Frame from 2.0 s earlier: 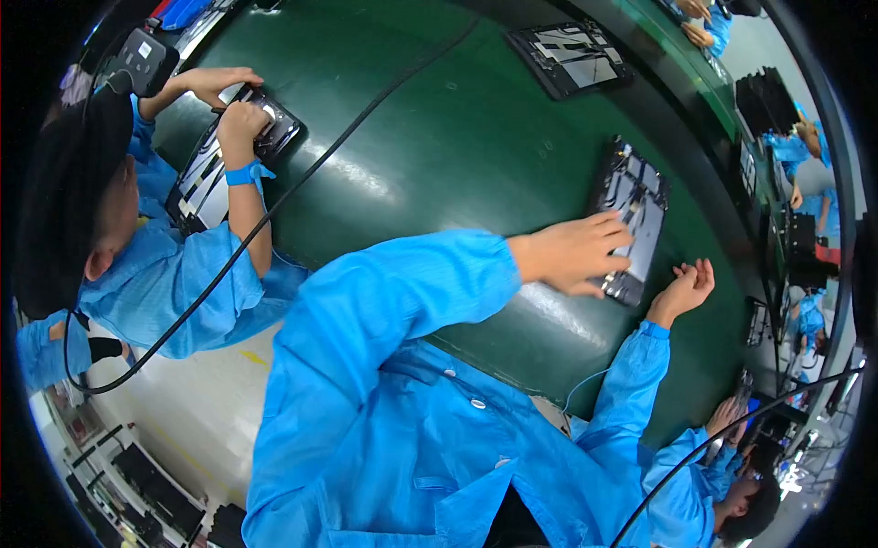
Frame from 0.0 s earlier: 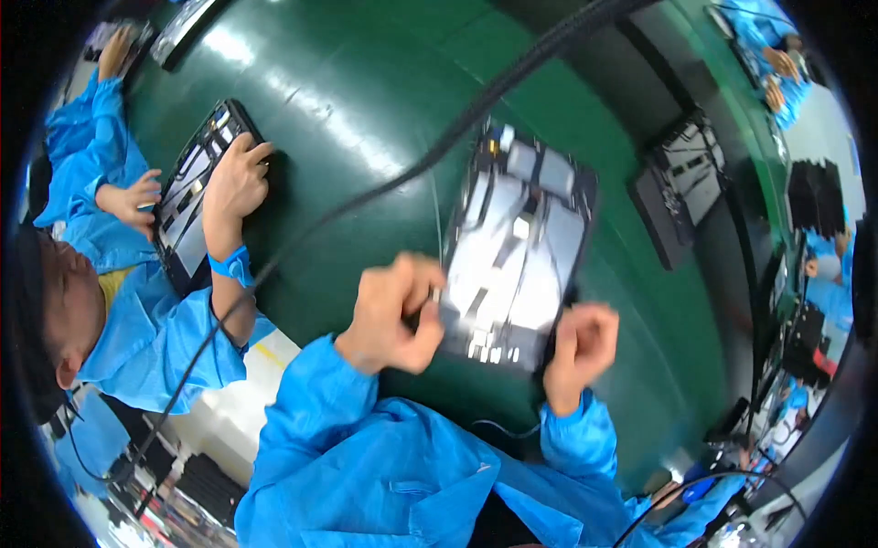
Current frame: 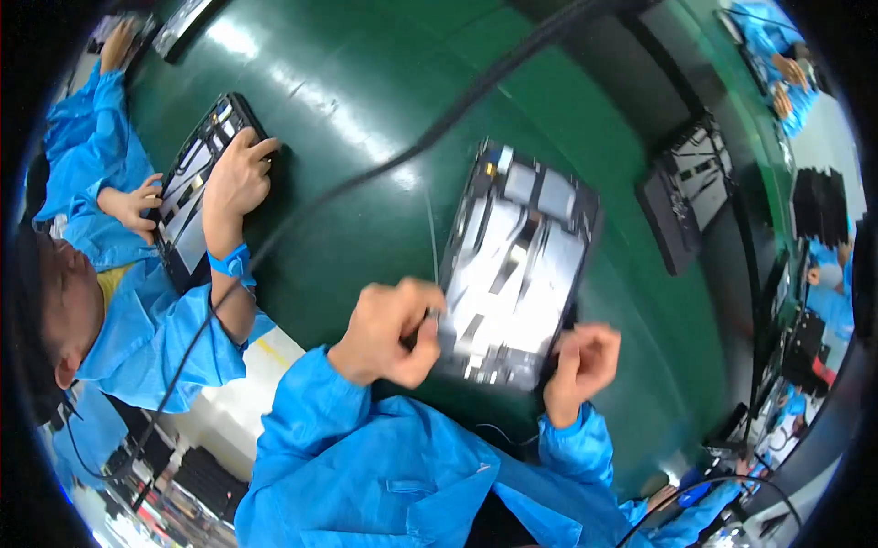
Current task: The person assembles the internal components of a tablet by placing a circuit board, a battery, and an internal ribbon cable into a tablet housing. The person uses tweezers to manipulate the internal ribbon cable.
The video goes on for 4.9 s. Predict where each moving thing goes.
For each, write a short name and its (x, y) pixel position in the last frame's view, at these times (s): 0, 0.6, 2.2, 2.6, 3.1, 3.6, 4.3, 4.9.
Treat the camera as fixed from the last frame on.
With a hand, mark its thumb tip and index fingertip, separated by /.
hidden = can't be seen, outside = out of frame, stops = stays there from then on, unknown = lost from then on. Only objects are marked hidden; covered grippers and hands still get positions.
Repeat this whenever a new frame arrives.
open tablet housing on foam pad: (517, 269) (481, 325) stops
thin black antenna wire: hidden hidden (499, 330) (491, 331) (490, 325) (498, 304) (499, 286) (502, 272)
left hand: (423, 322)/(434, 311) (416, 289)/(443, 222) (413, 286)/(480, 229) (421, 293)/(481, 232) (420, 276)/(476, 225) (418, 269)/(475, 223) (416, 267)/(459, 226) (406, 279)/(434, 271)
right hand: (571, 335)/(578, 332) (496, 336)/(512, 315) (512, 339)/(524, 337) (512, 340)/(527, 339) (506, 339)/(515, 341) (513, 323)/(524, 319) (543, 311)/(546, 305) (557, 291)/(558, 290)

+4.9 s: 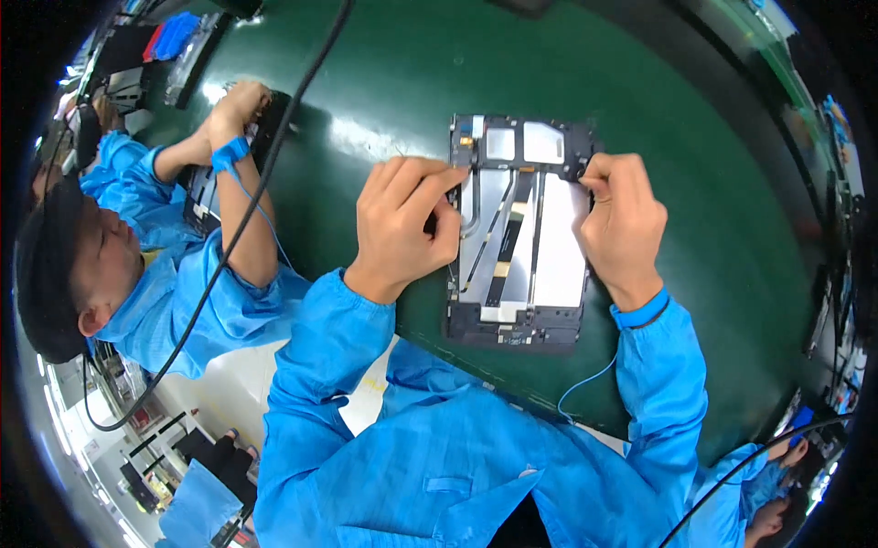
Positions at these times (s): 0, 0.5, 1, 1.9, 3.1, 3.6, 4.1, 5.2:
thin black antenna wire: (532, 173) (530, 167) (529, 165) (519, 138) (532, 152) (523, 151) (534, 179) (536, 195)
left hand: (436, 199)/(458, 178) (436, 190)/(455, 175) (454, 191)/(467, 180) (453, 184)/(463, 177) (463, 189)/(482, 172) (456, 198)/(475, 163) (456, 185)/(473, 159) (448, 184)/(466, 169)
right hand: (597, 182)/(593, 169) (589, 172)/(590, 165) (585, 165)/(591, 164) (566, 100)/(570, 101) (574, 154)/(579, 147) (556, 157)/(564, 153) (577, 192)/(585, 189) (593, 214)/(596, 217)

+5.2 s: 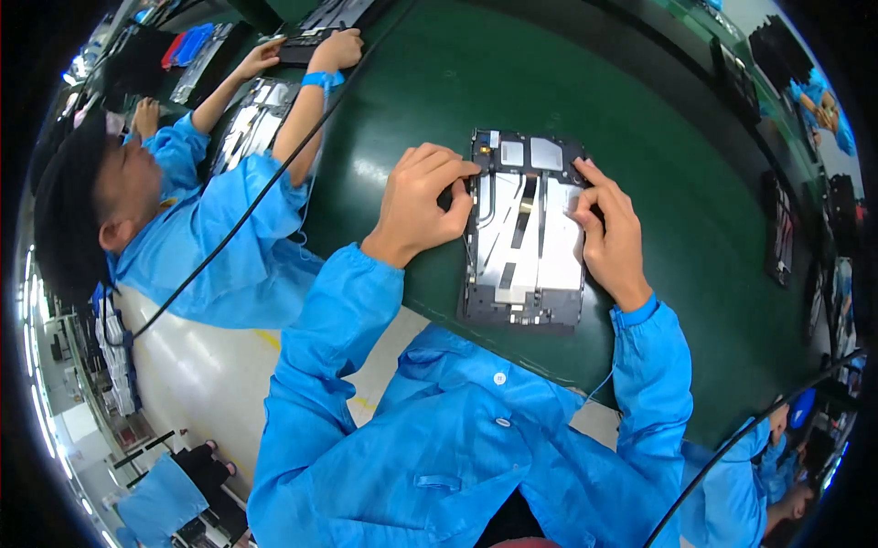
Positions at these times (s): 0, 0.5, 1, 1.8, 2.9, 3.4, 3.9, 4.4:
open tablet housing on foam pad: (525, 227) (525, 227) (525, 227) (525, 227) (525, 227) (525, 227) (525, 227) (571, 210)
thin black antenna wire: (530, 196) (540, 206) (564, 189) (568, 193) (580, 193) (585, 171) (589, 172) (602, 177)
left hand: (454, 186)/(471, 172) (452, 175)/(480, 176) (469, 163)/(495, 164) (481, 164)/(508, 165) (491, 167)/(518, 161) (498, 180)/(528, 161) (518, 164)/(545, 167) (555, 192)/(605, 203)
right hand: (579, 209)/(582, 211) (584, 223)/(591, 224) (605, 196)/(616, 199) (617, 208)/(627, 207) (625, 208)/(636, 207) (624, 194)/(634, 195) (629, 188)/(639, 188) (633, 188)/(640, 184)

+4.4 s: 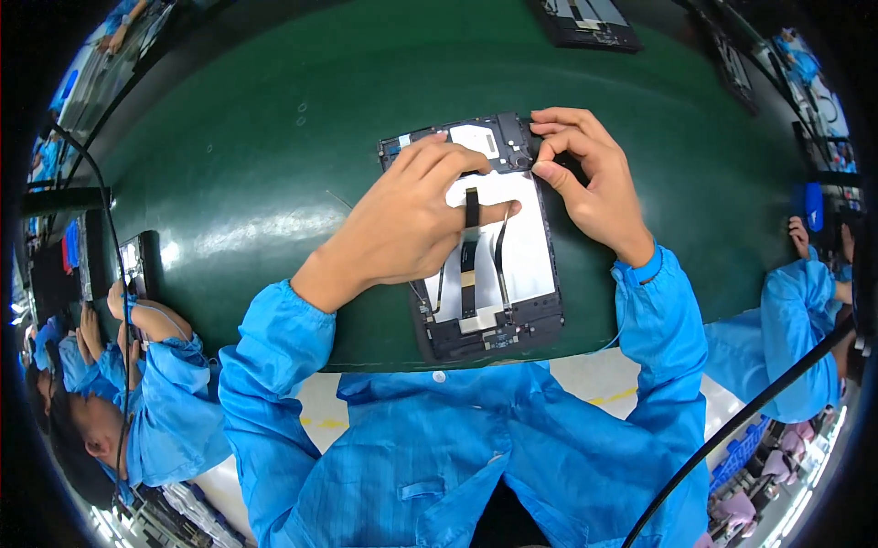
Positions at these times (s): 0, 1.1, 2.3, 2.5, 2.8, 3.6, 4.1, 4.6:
open tablet housing on foam pad: (475, 240) (479, 236) (497, 236) (482, 241) (461, 254) stops
thin black antenna wire: (497, 173) (506, 170) hidden hidden (524, 181) (487, 193) hidden hidden
wide black ribbon cable: (468, 256) (487, 253) hidden hidden hidden (488, 255) (490, 260) (496, 249)
left hand: (448, 220)/(512, 210) (495, 239)/(508, 176) (557, 238)/(551, 212) (522, 247)/(522, 208) (494, 237)/(511, 196) (468, 246)/(499, 199) (474, 248)/(497, 195) (479, 239)/(495, 193)
right hand: (538, 169)/(545, 161) (538, 171)/(546, 162) (577, 157)/(578, 144) (553, 153)/(557, 151) (534, 159)/(548, 140) (485, 169)/(485, 138) (477, 168)/(474, 138) (474, 163)/(474, 142)

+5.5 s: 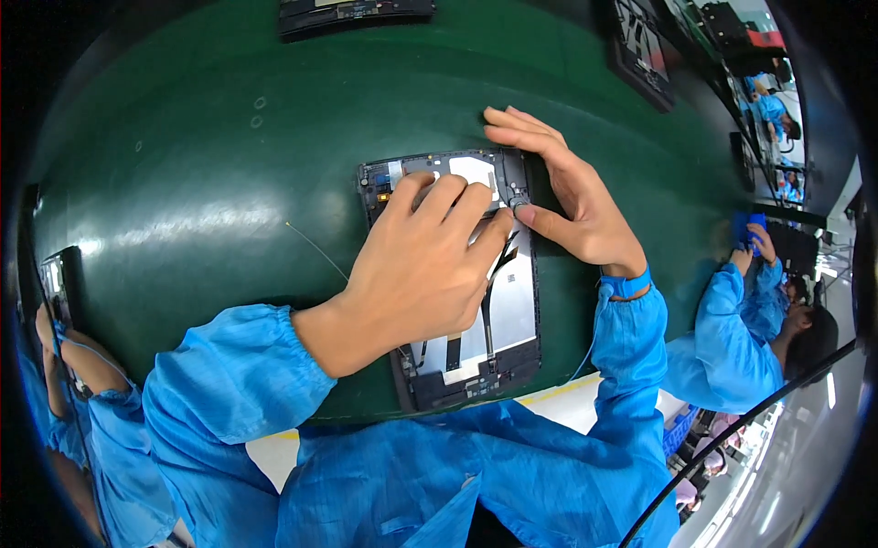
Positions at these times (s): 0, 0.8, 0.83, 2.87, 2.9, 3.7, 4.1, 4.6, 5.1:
thin black antenna wire: (491, 216) (494, 217) (492, 217) hidden hidden hidden hidden hidden (442, 218)
thin gray antenna wire: (329, 260) (329, 260) (329, 260) (307, 233) (308, 233) (378, 297) (421, 334) (403, 328) (385, 321)
wide black ribbon cable: (491, 274) (490, 293) (489, 293) hidden hidden hidden hidden hidden (433, 327)
left hand: (461, 270)/(499, 218) (471, 273)/(488, 228) (470, 274)/(488, 230) (379, 279)/(396, 260) (380, 278)/(397, 264) (433, 336)/(418, 330) (428, 337)/(410, 334) (417, 403)/(389, 390) (362, 390)/(366, 358)
right hand: (523, 221)/(492, 135) (519, 219)/(488, 156) (519, 219)/(487, 157) (533, 183)/(518, 151) (533, 184)/(518, 150) (434, 339)/(436, 283) (474, 311)/(490, 293) (475, 237)/(479, 242) (422, 263)/(418, 255)

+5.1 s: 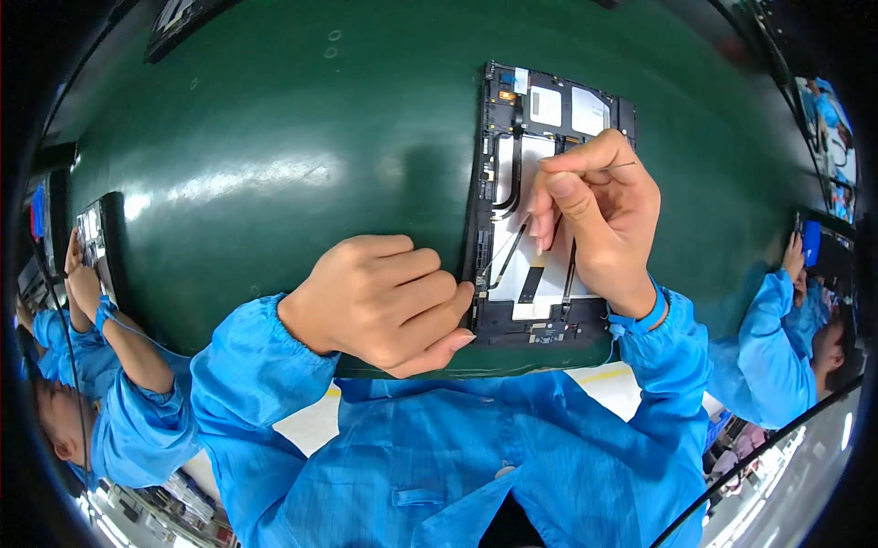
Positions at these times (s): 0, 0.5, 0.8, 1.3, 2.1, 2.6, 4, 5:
thin gray antenna wire: (521, 223) (520, 207) (520, 214) (517, 224) (508, 217) (509, 216) (514, 190) (511, 193)
left hand: (455, 327)/(465, 290) (476, 302)/(486, 265) (475, 315)/(483, 272) (471, 323)/(482, 276) (465, 314)/(479, 275) (470, 316)/(477, 278) (479, 265)/(486, 223) (481, 271)/(482, 229)
right hand: (551, 176)/(544, 168) (543, 174)/(537, 167) (549, 174)/(544, 165) (537, 185)/(529, 182) (528, 178)/(522, 174) (533, 177)/(524, 168) (539, 172)/(532, 156) (536, 172)/(528, 155)

